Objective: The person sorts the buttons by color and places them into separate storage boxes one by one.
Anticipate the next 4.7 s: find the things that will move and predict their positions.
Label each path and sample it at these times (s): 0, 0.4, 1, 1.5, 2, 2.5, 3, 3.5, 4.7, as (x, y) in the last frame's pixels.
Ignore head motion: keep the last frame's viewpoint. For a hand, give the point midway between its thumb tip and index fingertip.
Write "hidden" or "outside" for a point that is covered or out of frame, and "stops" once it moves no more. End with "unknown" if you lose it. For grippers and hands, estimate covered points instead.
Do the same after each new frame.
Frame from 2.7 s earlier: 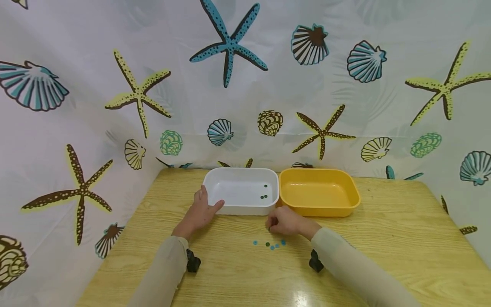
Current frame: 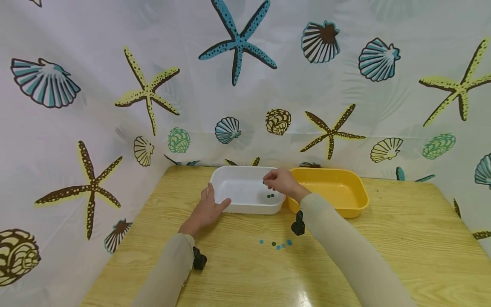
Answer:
small dark green button: (264, 182) (262, 197) stops
small dark green button: (274, 244) (274, 244) (274, 244) (274, 244) (274, 244) (274, 244) (273, 244) hidden (267, 205)
right hand: (249, 179) (252, 178) (257, 196) (258, 222) (259, 232) (259, 234) (259, 234) (258, 233) (254, 199)

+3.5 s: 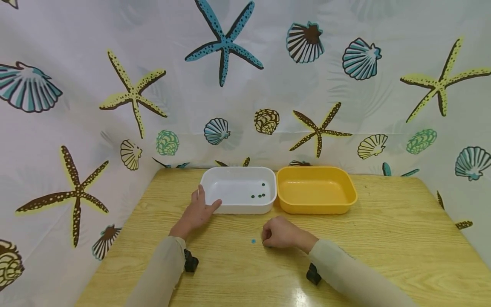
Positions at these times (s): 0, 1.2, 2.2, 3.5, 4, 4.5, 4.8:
small dark green button: hidden (258, 204) (257, 191) (257, 203) stops
right hand: (250, 233) (245, 199) (244, 187) (286, 184) (308, 183) (320, 183) (322, 183)

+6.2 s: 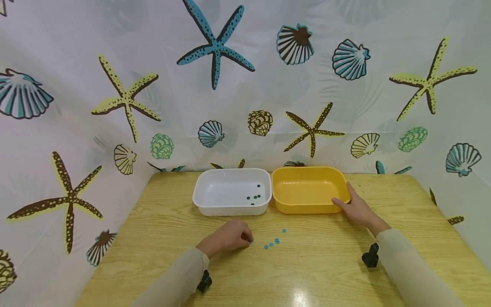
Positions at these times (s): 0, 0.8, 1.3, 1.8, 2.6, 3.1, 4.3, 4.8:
small blue button: (250, 243) (250, 243) (250, 243) (261, 229) (270, 194) (276, 189) (278, 193) (278, 193)
left hand: (238, 234) (237, 233) (237, 233) (248, 222) (256, 190) (262, 185) (261, 185) (259, 213)

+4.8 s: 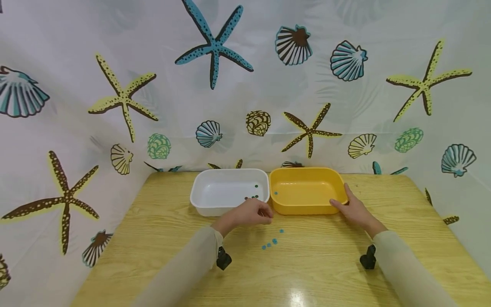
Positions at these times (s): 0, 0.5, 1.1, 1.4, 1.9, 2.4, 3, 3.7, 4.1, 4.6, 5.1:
small blue button: (264, 247) (264, 247) (264, 247) (264, 247) hidden hidden (268, 211) (274, 193) (277, 195) (278, 191) (280, 188)
left hand: (257, 214) (250, 237) (250, 238) (250, 237) (247, 237) (248, 228) (254, 205) (259, 190) (263, 190) (264, 187) (265, 185)

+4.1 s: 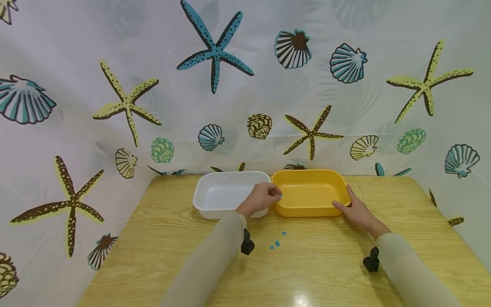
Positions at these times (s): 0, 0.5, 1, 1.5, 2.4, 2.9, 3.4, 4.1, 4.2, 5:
left hand: (265, 192) (266, 190) (267, 187) (268, 185) (260, 213) (257, 237) (257, 236) stops

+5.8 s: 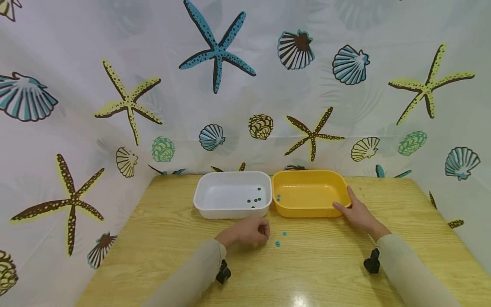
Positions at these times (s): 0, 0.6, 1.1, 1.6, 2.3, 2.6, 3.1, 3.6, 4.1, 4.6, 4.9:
small blue button: (276, 227) (280, 212) (286, 199) (289, 194) (289, 191) (287, 202) stops
left hand: (253, 229) (266, 206) (271, 194) (275, 189) (274, 187) (273, 188) (269, 212) (264, 232) (261, 235) (261, 233) (259, 230)

